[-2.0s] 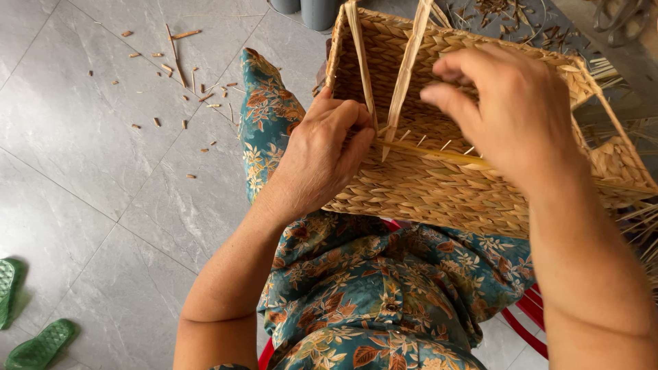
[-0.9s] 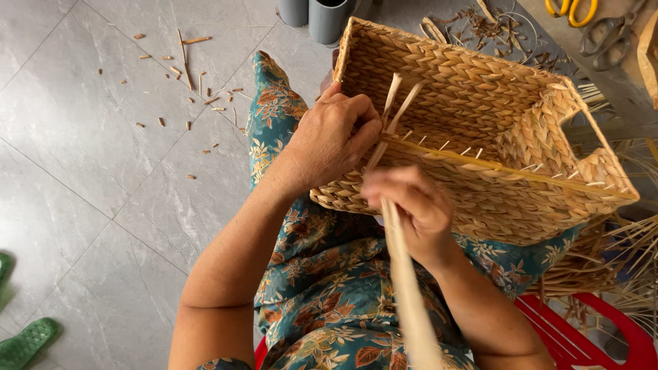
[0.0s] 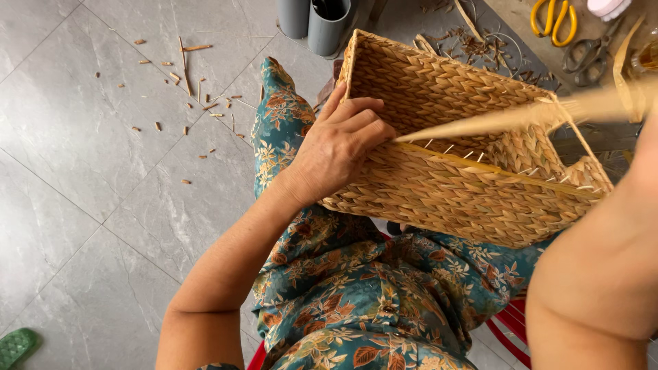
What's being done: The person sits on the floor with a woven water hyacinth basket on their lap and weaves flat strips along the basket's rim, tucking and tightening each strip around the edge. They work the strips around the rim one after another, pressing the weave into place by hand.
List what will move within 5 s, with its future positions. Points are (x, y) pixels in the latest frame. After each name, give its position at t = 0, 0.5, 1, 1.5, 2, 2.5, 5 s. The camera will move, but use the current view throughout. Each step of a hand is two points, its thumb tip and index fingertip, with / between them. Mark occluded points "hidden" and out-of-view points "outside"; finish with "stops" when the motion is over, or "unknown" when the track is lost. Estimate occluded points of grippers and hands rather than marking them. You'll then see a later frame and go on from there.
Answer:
flat water hyacinth strip: (514, 118) (433, 72) (443, 80) (425, 80) (399, 96) (406, 218) (452, 77)
left hand: (374, 144)/(390, 132) (388, 138)/(384, 136) (380, 145)/(378, 133) (375, 151)/(373, 135) (383, 136)/(374, 133) (382, 127)/(370, 129) (389, 138)/(383, 136)
right hand: (631, 116)/(586, 141) (552, 23)/(526, 50) outside/(483, 20) (466, 3)/(442, 33) (437, 73)/(443, 64) (416, 253)/(414, 252) outside/(493, 22)

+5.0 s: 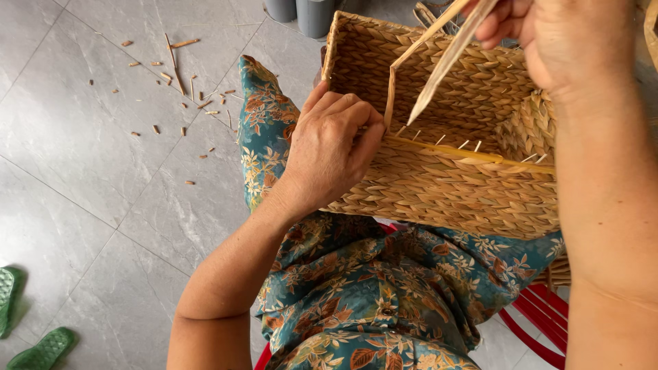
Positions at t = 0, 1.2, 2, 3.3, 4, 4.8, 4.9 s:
flat water hyacinth strip: (447, 57) (410, 59) (404, 224) (470, 51) (477, 40) (448, 65) (448, 65)
left hand: (379, 131)/(373, 130) (373, 148)/(363, 123) (374, 130)/(359, 130) (394, 129)/(396, 126) (390, 123)/(385, 124) (388, 145)/(375, 128) (387, 145)/(371, 130)
right hand: outside (424, 14)/(412, 44) (450, 283)/(444, 302) outside outside outside/(491, 21) outside/(489, 21)

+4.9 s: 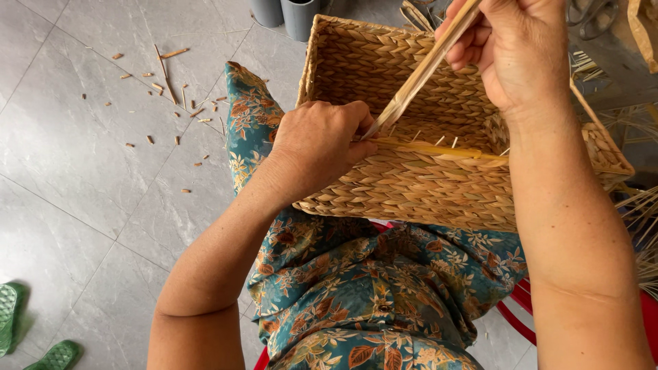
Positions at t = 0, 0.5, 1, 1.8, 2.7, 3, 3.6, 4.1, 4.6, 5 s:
woven water hyacinth basket: (452, 128) (452, 128) (447, 128) (451, 125) (433, 150) (448, 127) (453, 128) stops
flat water hyacinth strip: (430, 64) (423, 66) (389, 114) (404, 255) (598, 108) (534, 91) (457, 71) (417, 62) (405, 65) (392, 70)
left hand: (374, 146)/(358, 132) (373, 148)/(359, 130) (365, 147)/(366, 136) (371, 120)/(360, 125) (371, 149)/(377, 136) (385, 132)/(377, 128) (378, 135)/(371, 130) (373, 147)/(361, 122) (371, 151)/(359, 124) (369, 149)/(360, 130)
right hand: outside/(467, 17) outside/(449, 24) (430, 64)/(433, 46) (410, 215)/(404, 192) (548, 119)/(485, 116) unknown

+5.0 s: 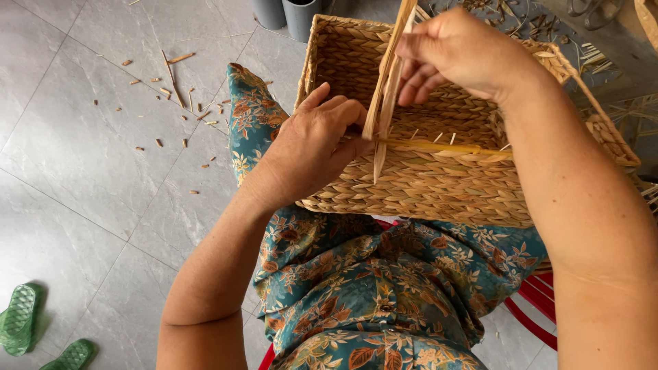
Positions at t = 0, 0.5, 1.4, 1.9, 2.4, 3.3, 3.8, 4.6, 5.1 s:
flat water hyacinth strip: (393, 67) (379, 152) (486, 189) (411, 47) (411, 64) (410, 97) (437, 251) (428, 283) hidden
left hand: (370, 146)/(361, 127) (372, 125)/(361, 122) (367, 139)/(381, 130) (388, 119)/(376, 124) (394, 148)/(384, 135) (379, 130)/(372, 131) (382, 128)/(369, 129) (385, 148)/(389, 135) (398, 128)/(384, 128)
right hand: (397, 42)/(393, 59) (379, 219)/(384, 208) outside/(596, 226) outside unknown

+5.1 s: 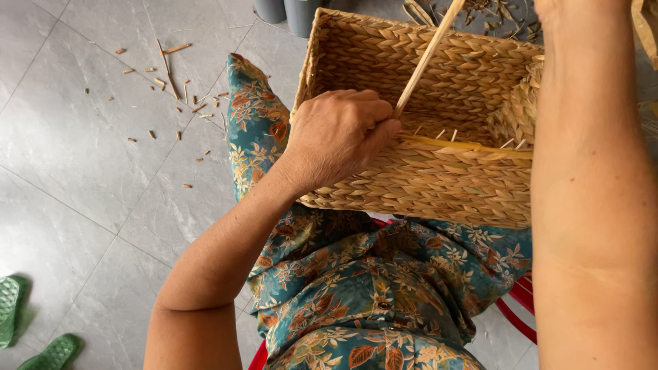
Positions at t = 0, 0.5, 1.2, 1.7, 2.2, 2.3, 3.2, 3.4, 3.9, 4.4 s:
woven water hyacinth basket: (452, 121) (450, 120) (451, 120) (451, 122) (450, 121) (450, 122) (449, 128) (450, 130) (445, 88) (453, 118)
flat water hyacinth strip: hidden hidden (422, 62) (408, 61) (414, 69) (413, 69) (411, 65) (406, 65) (401, 87) (411, 241)
left hand: (398, 124)/(383, 124) (394, 126)/(380, 125) (385, 149)/(376, 122) (380, 149)/(374, 123) (385, 145)/(374, 126) (384, 146)/(374, 121) (381, 147)/(373, 125) (382, 155)/(373, 125) (387, 130)/(371, 124) (393, 126)/(372, 123)

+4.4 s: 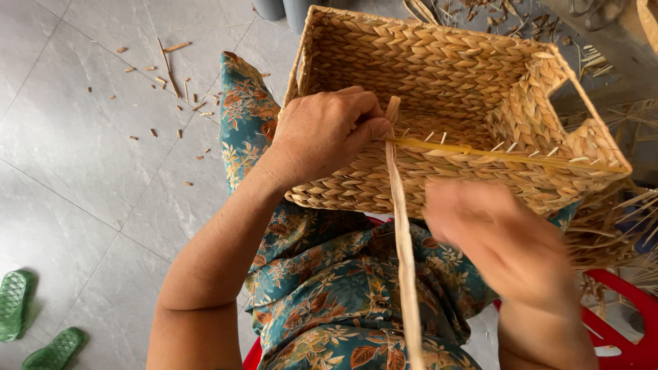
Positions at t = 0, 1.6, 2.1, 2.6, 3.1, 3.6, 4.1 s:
woven water hyacinth basket: (447, 118) (443, 125) (437, 127) (435, 128) (421, 117) (433, 117) (433, 115)
flat water hyacinth strip: (404, 242) hidden (428, 78) (418, 85) (397, 118) (463, 290) (524, 215)
left hand: (387, 126)/(367, 123) (383, 156)/(378, 146) (378, 162)/(369, 152) (375, 171)/(367, 151) (381, 157)/(370, 155) (382, 154)/(371, 150) (380, 156)/(373, 147)

